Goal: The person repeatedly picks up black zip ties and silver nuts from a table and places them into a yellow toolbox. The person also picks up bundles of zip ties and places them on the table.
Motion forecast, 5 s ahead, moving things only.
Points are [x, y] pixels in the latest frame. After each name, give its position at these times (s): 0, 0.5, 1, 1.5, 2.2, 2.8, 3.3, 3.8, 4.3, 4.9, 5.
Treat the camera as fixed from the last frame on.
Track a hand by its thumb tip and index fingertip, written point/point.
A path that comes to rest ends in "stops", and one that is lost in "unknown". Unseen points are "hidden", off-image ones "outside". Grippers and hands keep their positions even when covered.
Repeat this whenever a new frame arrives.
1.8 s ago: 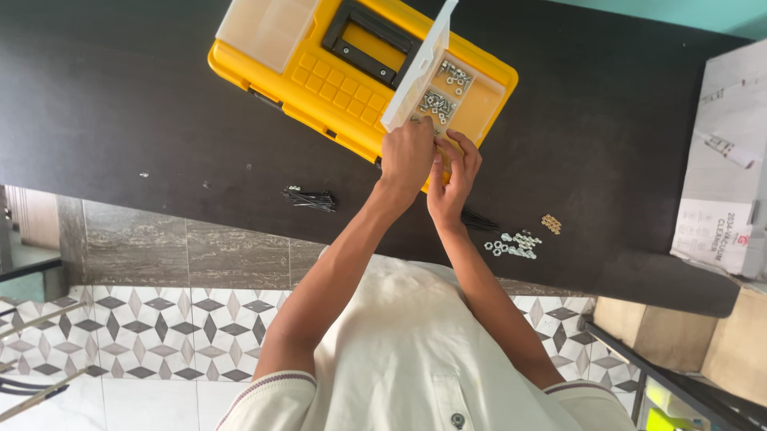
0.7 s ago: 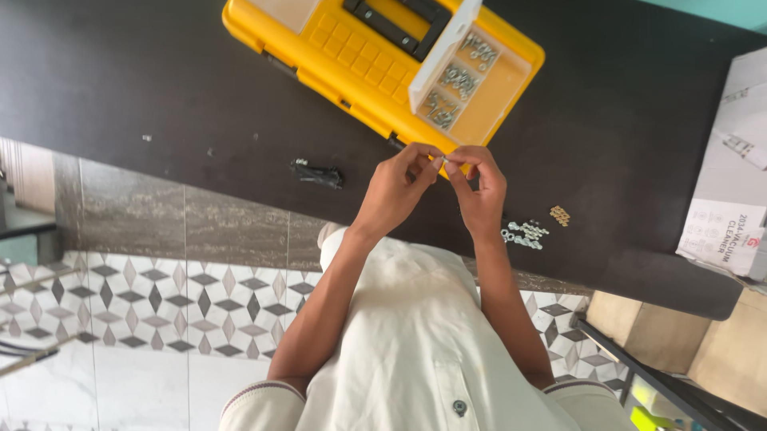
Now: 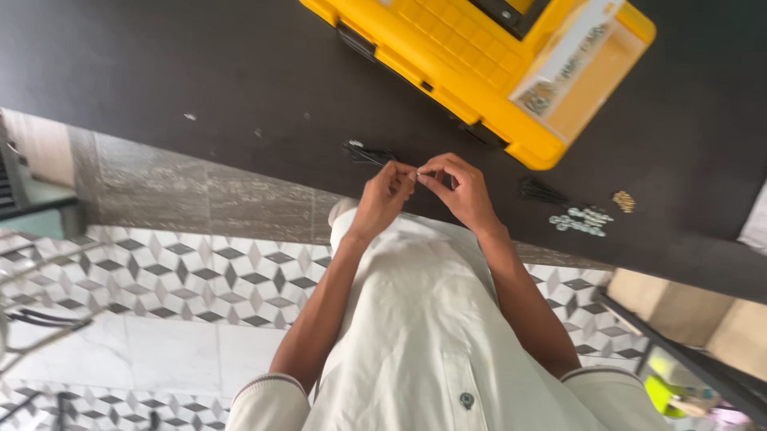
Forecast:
small silver nut: [417, 175] [378, 145] [375, 133] stops
left hand: [414, 176]/[414, 176] [361, 145]/[365, 140] [352, 130]/[356, 128] [353, 130]/[358, 129] [353, 130]/[358, 129] [351, 128]/[356, 127] [375, 111]/[379, 110] [528, 108]/[530, 100] [528, 86]/[532, 82] [544, 87]/[538, 84] [545, 87]/[541, 82]
right hand: [422, 178]/[423, 171] [384, 152]/[386, 144] [380, 138]/[383, 135] [378, 137]/[379, 135] [380, 138]/[380, 135] [385, 132]/[385, 125] [433, 136]/[433, 127] [533, 146]/[540, 138] [541, 140]/[568, 114] stops

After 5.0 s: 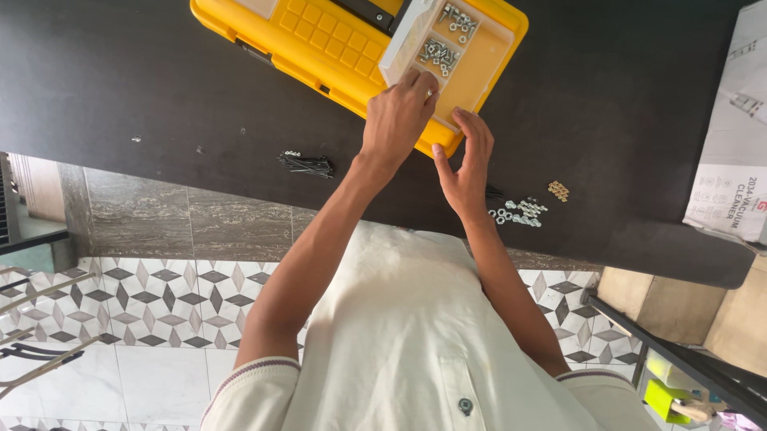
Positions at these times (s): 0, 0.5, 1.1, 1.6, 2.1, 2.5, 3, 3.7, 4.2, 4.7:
small silver nut: [429, 92] [433, 125] [358, 167] [304, 157] [321, 147] stops
left hand: [433, 92]/[429, 88] [426, 137]/[423, 122] [346, 173]/[347, 169] [292, 155]/[295, 153] [289, 154]/[293, 144] [289, 157]/[294, 147] [290, 156]/[296, 147] [291, 156]/[296, 148] [288, 145]/[293, 140] [298, 119]/[301, 114]
right hand: [435, 145]/[456, 114] [436, 148]/[448, 129] [359, 177]/[358, 167] [299, 160]/[299, 148] [318, 150]/[319, 146] [323, 150]/[321, 148] [320, 151]/[318, 146] [320, 152]/[320, 147] [248, 181]/[234, 152] [325, 316]/[273, 265]

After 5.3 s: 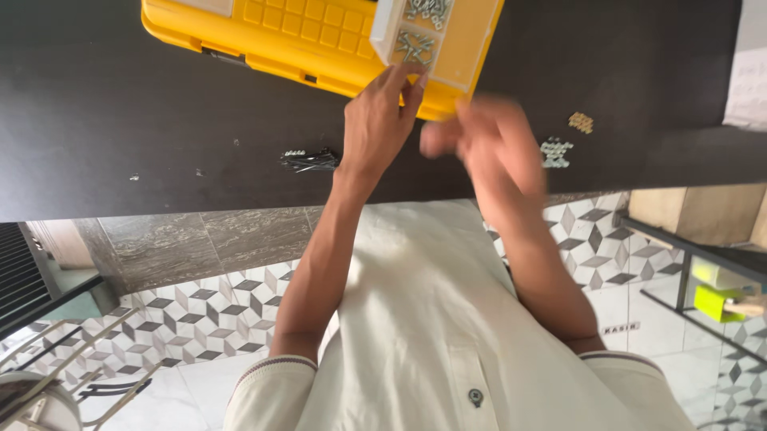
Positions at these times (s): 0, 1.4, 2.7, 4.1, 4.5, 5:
small silver nut: hidden hidden hidden [413, 80] [419, 81] [392, 148]
left hand: [422, 81]/[418, 69] [409, 77]/[403, 76] [424, 79]/[404, 75] [421, 80]/[408, 72] [421, 83]/[412, 77] [393, 150]/[391, 142]
right hand: [479, 160]/[462, 125] [423, 84]/[423, 70] [425, 85]/[422, 73] [424, 85]/[423, 73] [426, 85]/[425, 73] [433, 108]/[429, 96]

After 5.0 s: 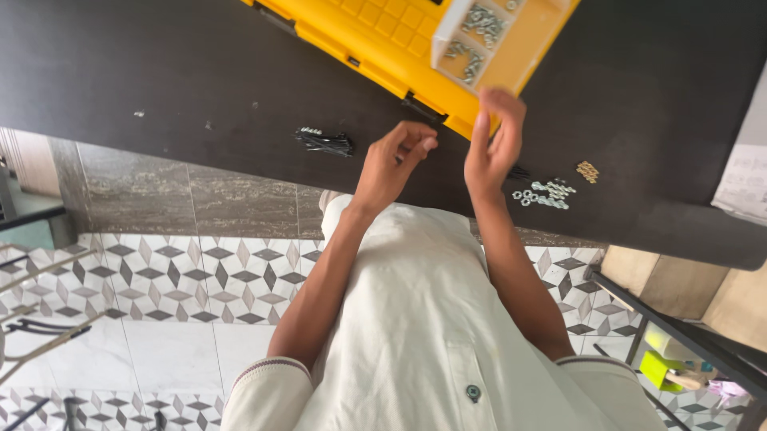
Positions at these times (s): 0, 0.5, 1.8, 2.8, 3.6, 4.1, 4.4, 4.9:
small silver nut: [435, 139] [365, 153] [348, 141] [347, 141] [338, 127] stops
left hand: [430, 144]/[428, 136] [356, 151]/[366, 152] [345, 173]/[355, 150] [347, 173]/[355, 148] [364, 190]/[389, 146] [475, 104]/[484, 75] [477, 85]/[475, 71] [477, 77]/[473, 72]
right hand: [481, 112]/[482, 100] [366, 163]/[367, 147] [348, 143]/[350, 138] [351, 147]/[351, 140] [393, 146]/[396, 136] [492, 105]/[501, 96] [477, 105]/[485, 88] [476, 111]/[486, 92]

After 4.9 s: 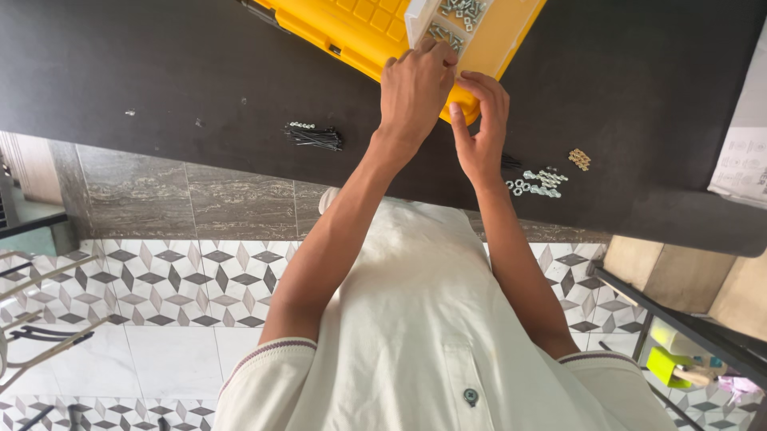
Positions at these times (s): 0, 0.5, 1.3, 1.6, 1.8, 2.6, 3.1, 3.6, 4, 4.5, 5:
small silver nut: hidden [457, 76] [354, 154] [333, 143] [331, 140] [333, 121] [337, 123] [337, 121] [338, 121] [328, 117] [328, 117]
left hand: [451, 67]/[447, 62] [448, 82]/[443, 70] [351, 161]/[347, 144] [331, 149]/[328, 134] [326, 142]/[324, 128] [327, 154]/[334, 123] [334, 164]/[339, 128] [334, 166]/[338, 127] [333, 165]/[340, 127] [328, 161]/[348, 126] [384, 115]/[397, 94]
right hand: [451, 104]/[460, 83] [452, 107]/[460, 85] [361, 165]/[362, 155] [335, 154]/[340, 143] [331, 145]/[336, 137] [334, 127]/[334, 119] [337, 127]/[337, 121] [336, 126]/[336, 118] [339, 126]/[338, 118] [351, 128]/[349, 113] [423, 119]/[425, 110]

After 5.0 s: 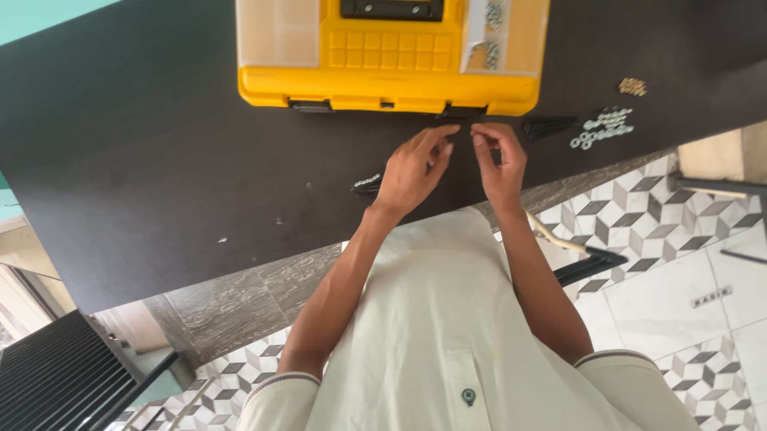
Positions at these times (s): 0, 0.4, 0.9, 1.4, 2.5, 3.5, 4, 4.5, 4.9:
small silver nut: hidden hidden hidden [500, 67] [452, 168] [399, 175] [388, 170] stops
left hand: [447, 151]/[451, 129] [510, 79]/[492, 52] [501, 65]/[485, 63] [503, 70]/[490, 66] [448, 173]/[451, 169] [417, 195]/[393, 171] stops
right hand: [477, 137]/[476, 129] [538, 82]/[536, 76] [535, 88]/[530, 84] [530, 96]/[525, 92] [460, 172]/[455, 164] [399, 176]/[399, 170] [386, 173]/[387, 168] stops

